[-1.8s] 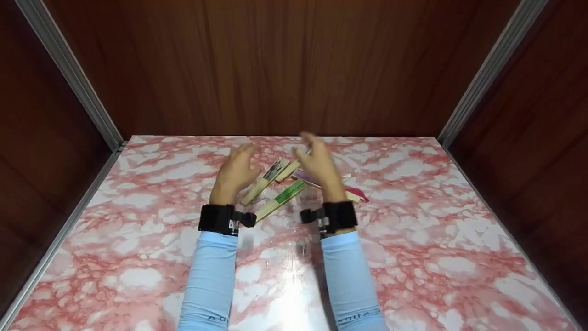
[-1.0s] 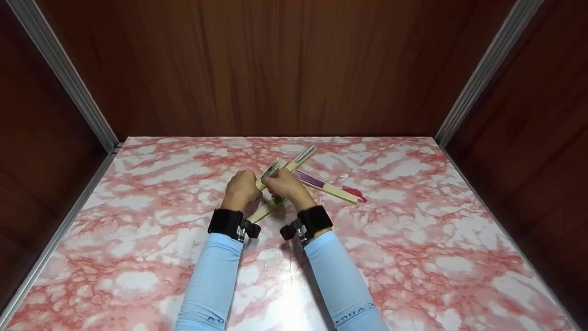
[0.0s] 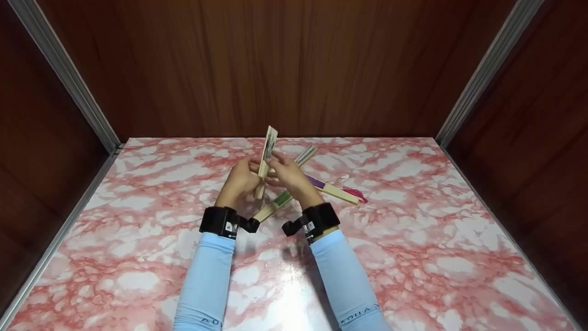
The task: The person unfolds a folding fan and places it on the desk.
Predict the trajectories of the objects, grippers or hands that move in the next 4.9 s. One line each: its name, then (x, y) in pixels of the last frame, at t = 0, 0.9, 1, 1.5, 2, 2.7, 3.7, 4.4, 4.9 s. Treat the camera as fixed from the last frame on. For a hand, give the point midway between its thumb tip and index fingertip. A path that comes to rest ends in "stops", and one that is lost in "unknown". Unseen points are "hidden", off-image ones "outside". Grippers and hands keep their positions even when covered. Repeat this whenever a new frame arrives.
folding fan with birds and blossoms: (266, 161) (275, 140) (275, 140) (284, 146) (284, 145) (284, 145) (283, 141) (282, 138) (281, 134)
left hand: (265, 168) (281, 157) (281, 158) (286, 159) (285, 158) (283, 157) (281, 158) (276, 158) (272, 156)
right hand: (275, 153) (283, 146) (283, 147) (291, 150) (291, 150) (291, 150) (295, 151) (299, 151) (303, 151)

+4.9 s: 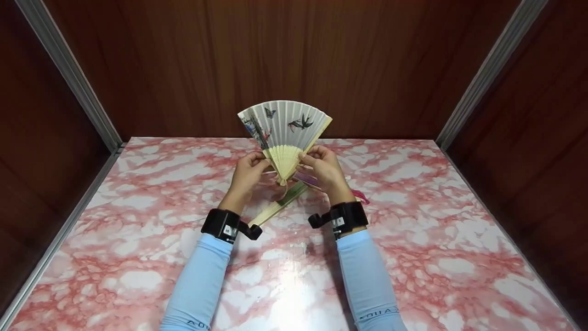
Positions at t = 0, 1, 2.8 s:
folding fan with birds and blossoms: (285, 135) (276, 121) hidden
left hand: (275, 157) (259, 147) unknown

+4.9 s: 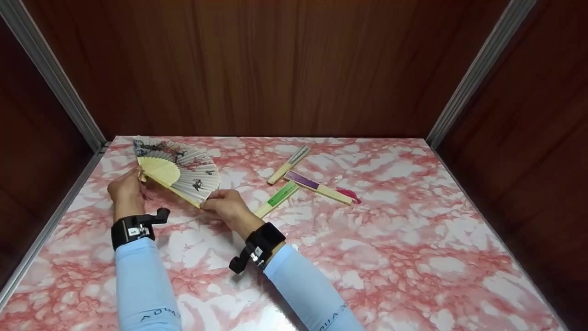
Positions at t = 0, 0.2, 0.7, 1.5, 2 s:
left hand: (148, 163) (148, 166) (154, 168) (136, 153) unknown

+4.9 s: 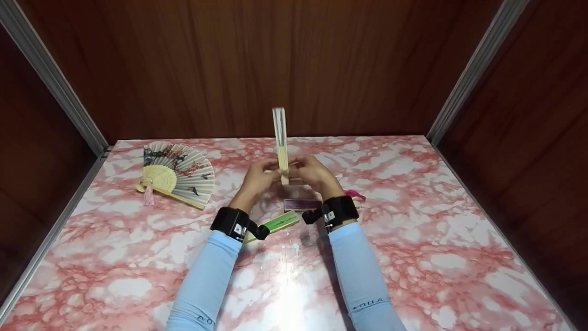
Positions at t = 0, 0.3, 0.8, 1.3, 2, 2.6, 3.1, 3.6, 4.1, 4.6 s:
white folding fan with small red flowers: (281, 145) (280, 126) (276, 126) (274, 129) (273, 131) (273, 130) (272, 130) (272, 129) stops
left hand: (287, 164) (284, 148) (281, 147) (279, 148) (278, 149) (277, 150) (277, 149) stops
right hand: (287, 168) (285, 151) (284, 141) stops

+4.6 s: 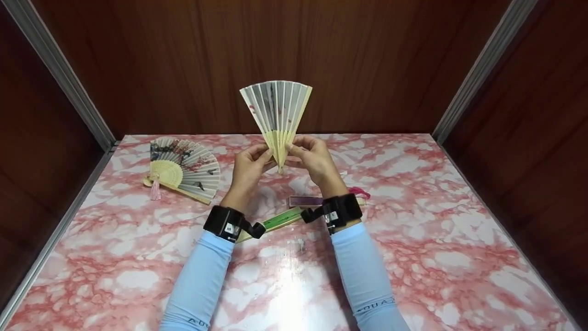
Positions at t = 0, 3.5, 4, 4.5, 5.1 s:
white folding fan with small red flowers: (277, 121) (256, 150) (259, 165) (252, 165) (254, 168)
left hand: (278, 145) (230, 150) (234, 159) (227, 162) (225, 159)
right hand: (291, 142) (299, 176) (297, 187) (289, 188) (286, 190)

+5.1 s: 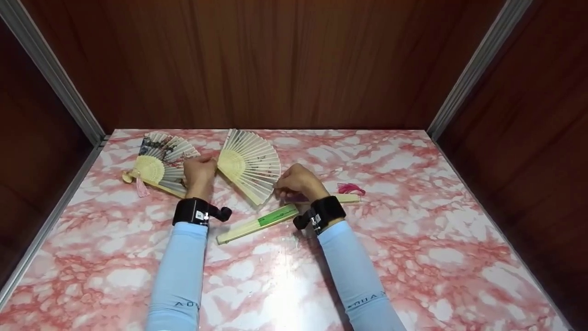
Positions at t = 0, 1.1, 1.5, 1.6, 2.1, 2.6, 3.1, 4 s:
purple folding fan with magenta tassel: (341, 198) (341, 198) (319, 197) (318, 196) (314, 196) (311, 188) (305, 154) (289, 134)
left hand: (218, 155) (293, 173) (296, 190) (296, 191) (298, 190) (292, 186) (285, 140) (291, 142)
right hand: (280, 186) (323, 186) (323, 195) (323, 195) (323, 196) (321, 187) (311, 157) unknown

